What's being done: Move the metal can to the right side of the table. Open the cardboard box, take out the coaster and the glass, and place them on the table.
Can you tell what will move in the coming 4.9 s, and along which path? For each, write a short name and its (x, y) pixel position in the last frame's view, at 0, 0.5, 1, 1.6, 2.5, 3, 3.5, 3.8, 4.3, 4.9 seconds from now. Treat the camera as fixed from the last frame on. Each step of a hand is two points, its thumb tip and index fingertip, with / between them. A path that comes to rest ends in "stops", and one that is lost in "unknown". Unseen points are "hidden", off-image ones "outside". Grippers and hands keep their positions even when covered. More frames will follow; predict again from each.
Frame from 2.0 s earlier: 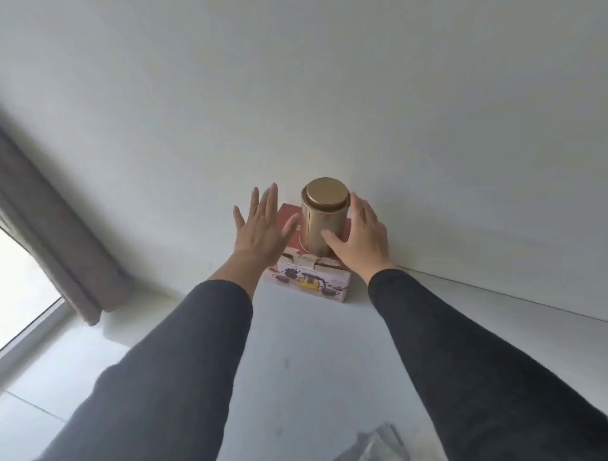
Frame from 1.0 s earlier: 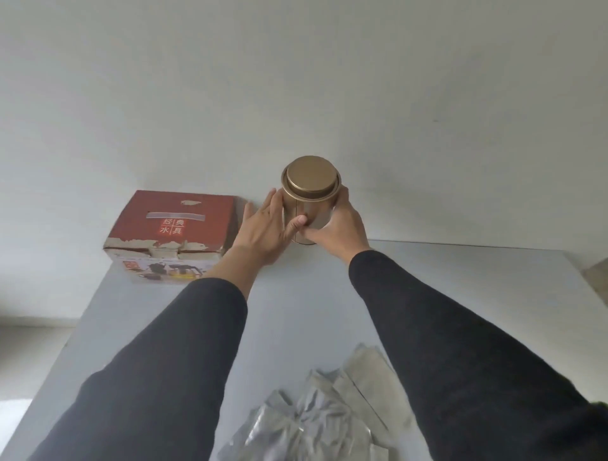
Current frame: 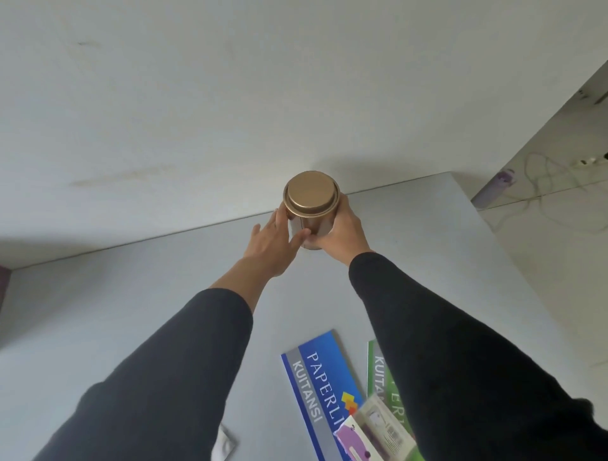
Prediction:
red cardboard box: (4, 285) (4, 285) (4, 285) (4, 285) outside outside outside outside outside outside
left hand: (307, 227)/(291, 202) (297, 218)/(278, 195) (207, 230)/(187, 193) outside outside outside outside outside outside outside
right hand: (302, 237)/(325, 196) (312, 229)/(333, 210) (244, 237)/(281, 226) outside outside outside outside outside outside outside

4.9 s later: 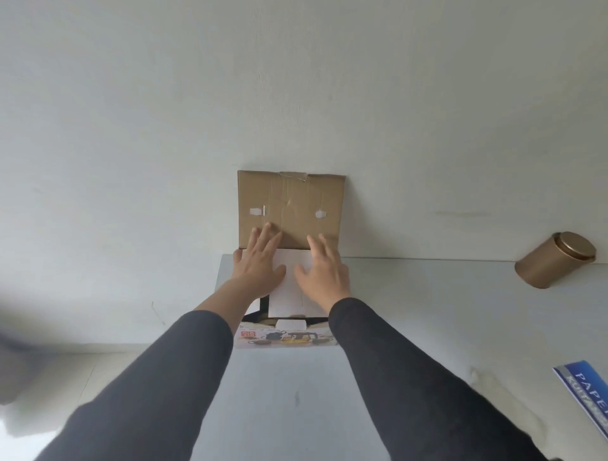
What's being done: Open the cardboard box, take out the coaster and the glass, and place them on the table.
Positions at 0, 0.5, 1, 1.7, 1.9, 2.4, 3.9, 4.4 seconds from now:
round wooden coasters: hidden hidden (274, 314) (274, 314) (274, 314) (281, 312) (390, 276) (435, 282)
round wooden coasters: hidden hidden (315, 274) (315, 274) (315, 274) (309, 271) (451, 269) (474, 278)
left hand: (283, 263)/(279, 229) (248, 256)/(265, 226) (239, 296)/(237, 289) (264, 312)/(244, 287) (268, 315)/(243, 284) (269, 306)/(278, 296) (379, 251)/(367, 252) (422, 265)/(414, 269)
right hand: (298, 261)/(310, 234) (266, 306)/(265, 304) (325, 257)/(338, 271) (320, 303)/(334, 289) (310, 303)/(327, 271) (298, 293)/(321, 249) (437, 285)/(473, 246) (468, 288)/(488, 258)

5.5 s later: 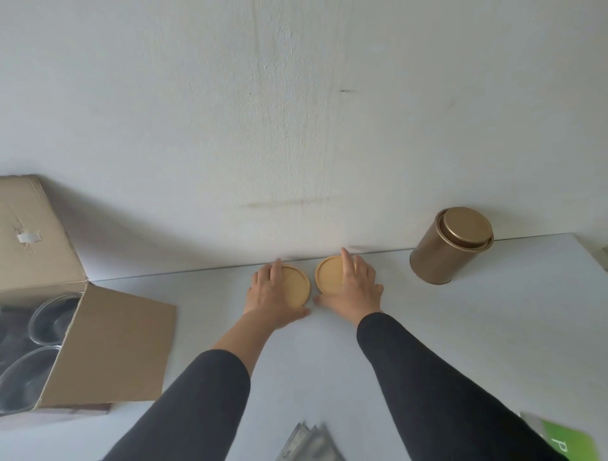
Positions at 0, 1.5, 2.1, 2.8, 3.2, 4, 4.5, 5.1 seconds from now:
glass cup with black handle: (27, 378) (27, 378) (22, 370) outside (206, 333) (359, 336) (352, 323) (357, 330)
left hand: (310, 306)/(275, 254) outside outside outside (140, 383)/(109, 285) (299, 392)/(258, 324) (294, 392)/(258, 322) (35, 336)/(16, 285)
right hand: (314, 295)/(346, 245) outside/(33, 342) outside/(57, 328) outside/(35, 302) (166, 324)/(237, 313) (333, 342)/(372, 321) (328, 320)/(379, 314) (56, 325)/(87, 304)

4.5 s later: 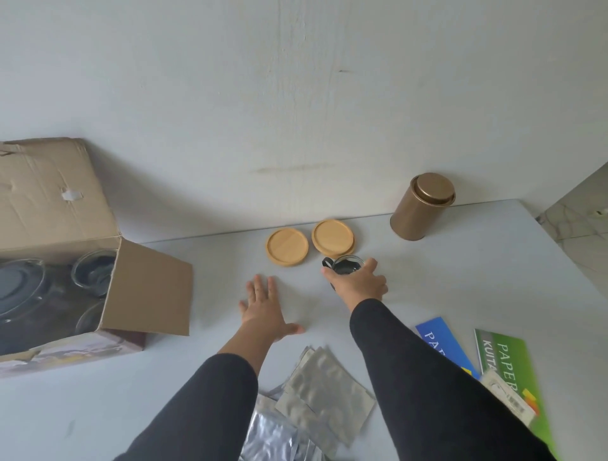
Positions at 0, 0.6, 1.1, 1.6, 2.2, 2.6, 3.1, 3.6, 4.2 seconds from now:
glass cup with black handle: (95, 270) (95, 270) (95, 269) (73, 257) (292, 300) (294, 292) stops
left hand: (301, 327)/(267, 275) (89, 277)/(67, 237) (28, 304)/outside (13, 292)/(6, 253) (246, 344)/(232, 303) (251, 349)/(235, 304) (245, 339)/(236, 297) (53, 294)/(39, 253) outside
right hand: (327, 267)/(367, 262) (116, 261)/(136, 247) (74, 286)/(109, 246) (41, 279)/(79, 225) (264, 312)/(305, 283) (271, 306)/(305, 278) (264, 289)/(300, 255) (78, 295)/(90, 280) (96, 318)/(102, 281)

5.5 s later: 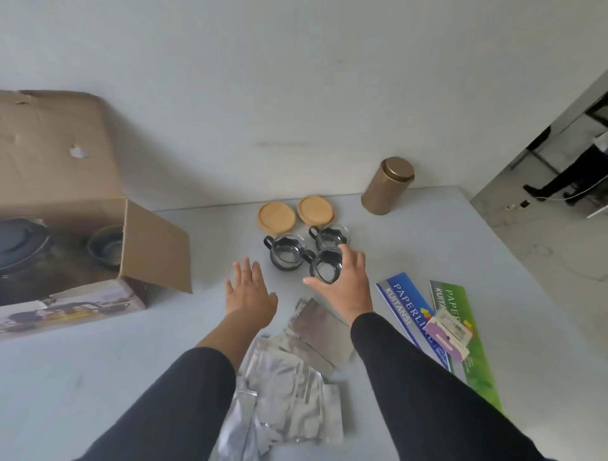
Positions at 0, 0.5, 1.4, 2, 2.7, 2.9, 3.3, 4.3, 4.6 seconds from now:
glass cup with black handle: (327, 265) (341, 268) (349, 269) stops
glass cup with black handle: (106, 245) (106, 245) (106, 245) (106, 245) (111, 248) (105, 245) (88, 201) (295, 294) (300, 291)
left hand: (271, 288)/(252, 258) (281, 299)/(257, 266) (195, 222)/(172, 186) (17, 245)/outside (15, 247)/(0, 212) (13, 246)/outside (18, 245)/(2, 216) (235, 322)/(215, 292) (230, 325)/(211, 293)
right hand: (303, 278)/(337, 244) (326, 280)/(352, 246) (276, 212)/(286, 193) (69, 254)/(76, 220) (109, 243)/(121, 220) (102, 245)/(105, 216) (69, 228)/(69, 179) (289, 312)/(300, 271) (292, 309)/(304, 265)

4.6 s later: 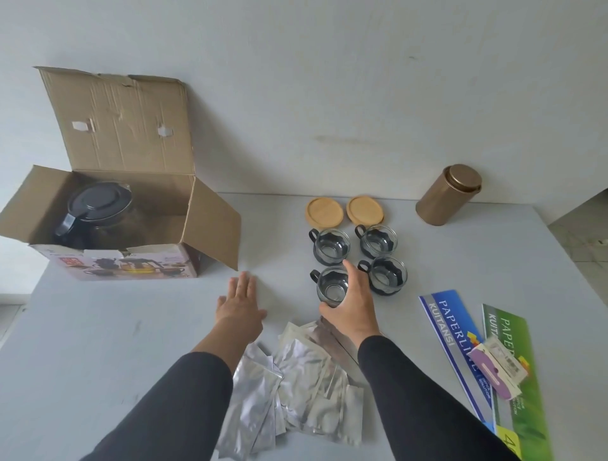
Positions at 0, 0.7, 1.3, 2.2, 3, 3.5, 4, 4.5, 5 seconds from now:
red cardboard box: (123, 215) (123, 215) (123, 215) (138, 216) (140, 220) (125, 215) stops
glass teapot with black lid: (103, 213) (103, 213) (103, 213) (93, 205) (85, 148) (200, 164) (274, 214) (274, 221) (275, 222)
left hand: (262, 306)/(250, 273) (264, 308)/(252, 273) (152, 220)/(161, 186) (48, 202)/(55, 193) (48, 206)/(55, 202) (147, 216)/(153, 204) (198, 228)/(184, 223) (191, 228)/(183, 232) (190, 227)/(178, 235)
right hand: (322, 302)/(341, 261) (328, 295)/(344, 258) (191, 230)/(208, 219) (58, 216)/(88, 230) (78, 122)/(83, 140) (220, 127)/(212, 172) (309, 202)/(294, 215) (304, 215)/(291, 224) (307, 217)/(301, 234)

